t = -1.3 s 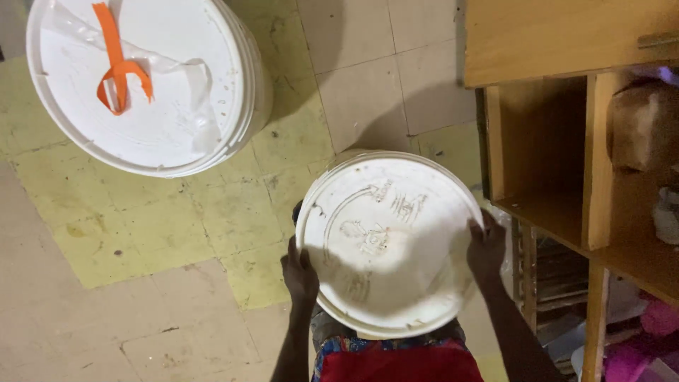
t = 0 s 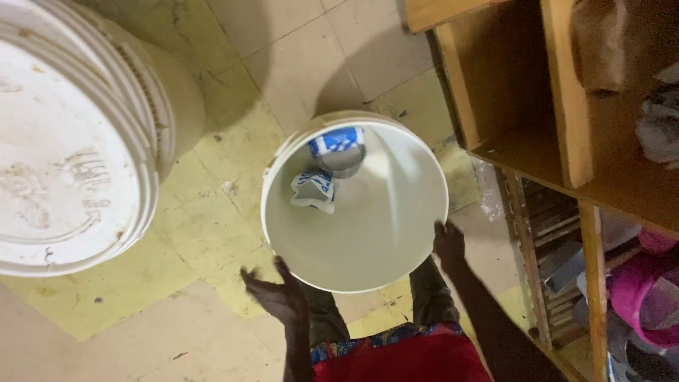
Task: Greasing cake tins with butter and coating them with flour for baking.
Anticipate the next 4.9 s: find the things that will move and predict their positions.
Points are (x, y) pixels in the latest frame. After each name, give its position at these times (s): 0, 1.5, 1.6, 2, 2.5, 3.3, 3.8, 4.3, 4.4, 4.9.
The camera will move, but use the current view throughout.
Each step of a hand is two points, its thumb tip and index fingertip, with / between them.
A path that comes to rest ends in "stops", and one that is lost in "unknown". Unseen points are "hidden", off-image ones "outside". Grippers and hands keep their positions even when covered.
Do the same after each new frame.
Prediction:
white plastic flour bucket: (355, 204) (316, 166) (309, 164) (307, 155) (303, 155) (335, 168) stops
small steel bowl: (342, 157) (322, 129) (322, 129) (324, 150) (349, 126) (336, 193) (478, 243) hidden hidden hidden
left hand: (276, 257)/(241, 267) (322, 139)/(317, 156) (328, 149)/(318, 147) (325, 175)/(313, 171) (351, 151)/(336, 138) (321, 212)/(304, 194) unknown
right hand: (435, 214)/(436, 225) (405, 122)/(405, 112) (400, 120)/(400, 109) (401, 113)/(402, 103) (402, 117)/(402, 105) (408, 164)/(423, 141) (518, 290)/(532, 267) outside outside outside

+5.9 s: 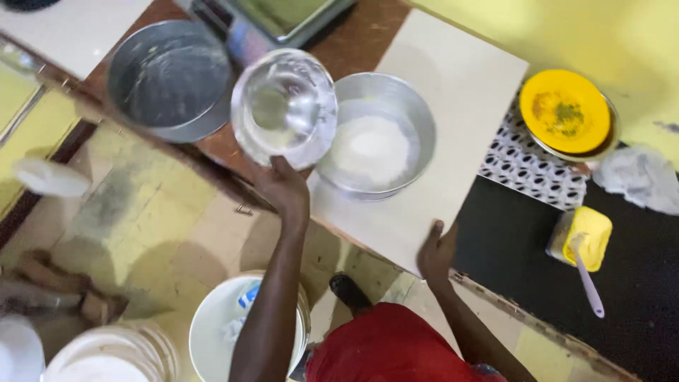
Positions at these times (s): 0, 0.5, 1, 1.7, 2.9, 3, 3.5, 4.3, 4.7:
small steel bowl: (284, 109) (208, 374) outside (271, 341) (293, 323) (293, 330) (301, 287) (285, 313) (219, 339)
left hand: (280, 156)/(249, 145) outside outside (275, 358)/(262, 360) (297, 327)/(290, 312) (300, 333)/(292, 319) (308, 293)/(295, 298) (280, 328)/(274, 327) (224, 359)/(216, 359)
right hand: (438, 221)/(451, 211) (472, 215)/(456, 221) (407, 284)/(408, 286) (262, 270)/(265, 263) (262, 273)/(262, 268) (261, 273)/(260, 268) (260, 274)/(258, 270) (264, 270)/(266, 264) (281, 289)/(283, 266)

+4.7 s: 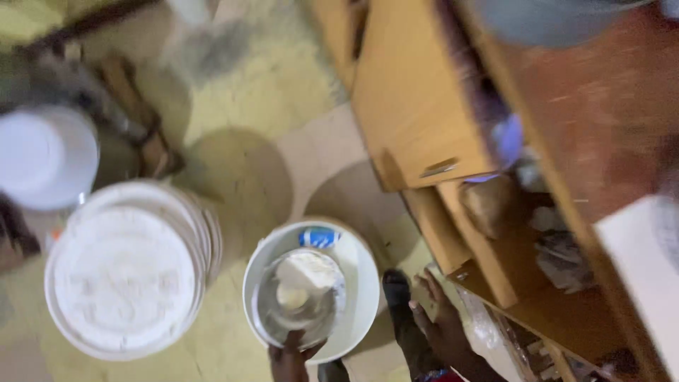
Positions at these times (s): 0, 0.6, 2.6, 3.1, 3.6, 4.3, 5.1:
white plastic flour bucket: (312, 290) (312, 290) (312, 290) (312, 290) (298, 281) (300, 278) (317, 286)
small steel bowl: (299, 298) outside hidden (305, 284) (337, 274) (324, 249) (330, 291)
blue and white flour packet: (318, 238) (318, 238) (327, 241) (325, 267) (323, 295) stops
left hand: (302, 331)/(282, 316) outside unknown
right hand: (415, 302)/(424, 273) (542, 160)/(559, 112) (344, 253)/(348, 246) (351, 300)/(350, 291) (368, 266)/(374, 250) (371, 261)/(370, 243) (443, 362)/(473, 337)

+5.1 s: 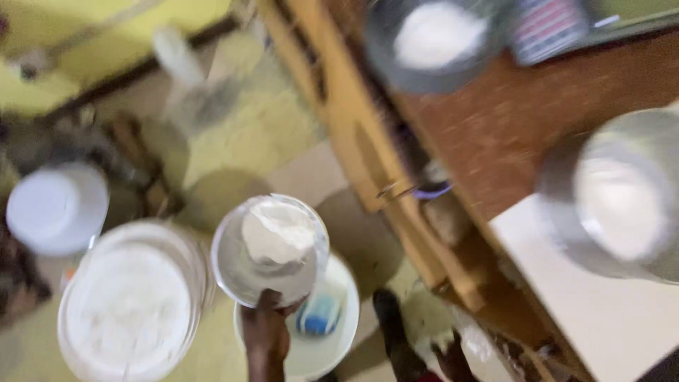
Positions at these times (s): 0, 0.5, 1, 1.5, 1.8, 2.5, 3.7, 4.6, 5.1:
small steel bowl: (269, 251) outside outside (466, 52) (581, 205) (309, 297) (313, 271) stops
silver round cake tin: (621, 198) (621, 198) (621, 198) (621, 198) (621, 198) (621, 198) (621, 198) (580, 251) (373, 321)
left hand: (279, 298)/(268, 267) outside outside (536, 67)/(514, 7) outside (330, 323)/(312, 317) unknown

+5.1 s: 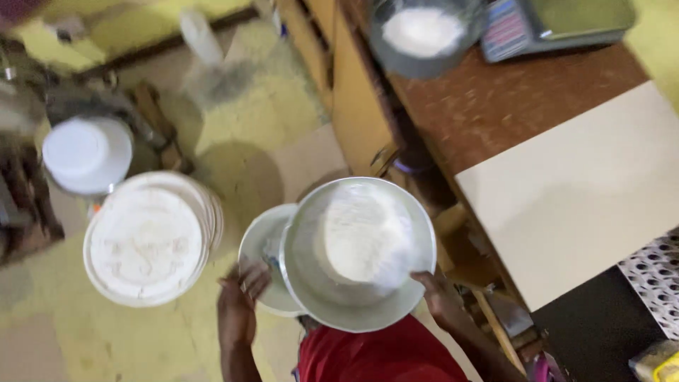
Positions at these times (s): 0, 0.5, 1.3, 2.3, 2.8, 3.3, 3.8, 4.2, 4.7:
silver round cake tin: (359, 255) (302, 298) (301, 293) (306, 300) (303, 292) (310, 296) (307, 314) (302, 287) (304, 299)
left hand: (216, 279)/(242, 259) (258, 302)/(255, 287) (265, 295)/(270, 297) (275, 296)/(281, 296) (273, 300)/(275, 305) (288, 309)/(273, 308) (271, 285)/(277, 289) (281, 294)/(271, 307) (267, 299)/(273, 300)
right hand: (424, 283)/(409, 273) (338, 262)/(340, 257) (341, 287)/(338, 276) (342, 290)/(339, 289) (342, 298)/(340, 293) (348, 291)/(346, 292) (341, 296)/(341, 301) (341, 293)/(338, 292) (341, 286)/(339, 293)

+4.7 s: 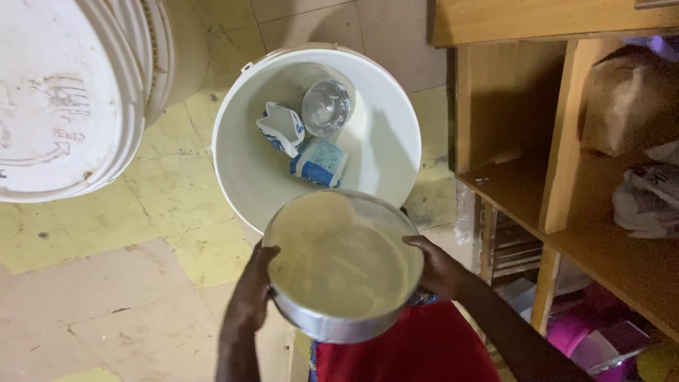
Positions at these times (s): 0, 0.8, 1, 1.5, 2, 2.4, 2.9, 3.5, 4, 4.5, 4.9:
silver round cake tin: (343, 263) (348, 239) (345, 232) (341, 240) (354, 266) (345, 223) (351, 239) (345, 226) (351, 247) (321, 172) (321, 193)
left hand: (275, 253)/(280, 241) (298, 251)/(279, 234) (332, 277)/(286, 263) (293, 238)/(292, 222) (287, 242)/(287, 223) (315, 248)/(282, 244) (279, 207)/(283, 206) (336, 277)/(294, 258) (331, 287)/(298, 243) (303, 215)/(247, 198) (290, 189)/(275, 203)
right hand: (405, 243)/(389, 240) (406, 230)/(395, 224) (403, 237)/(393, 222) (407, 230)/(392, 218) (415, 237)/(390, 214) (404, 221)/(395, 198) (411, 221)/(396, 191) (407, 233)/(401, 216) (423, 188)/(390, 203) (379, 152)/(382, 127) (364, 173)/(378, 158)

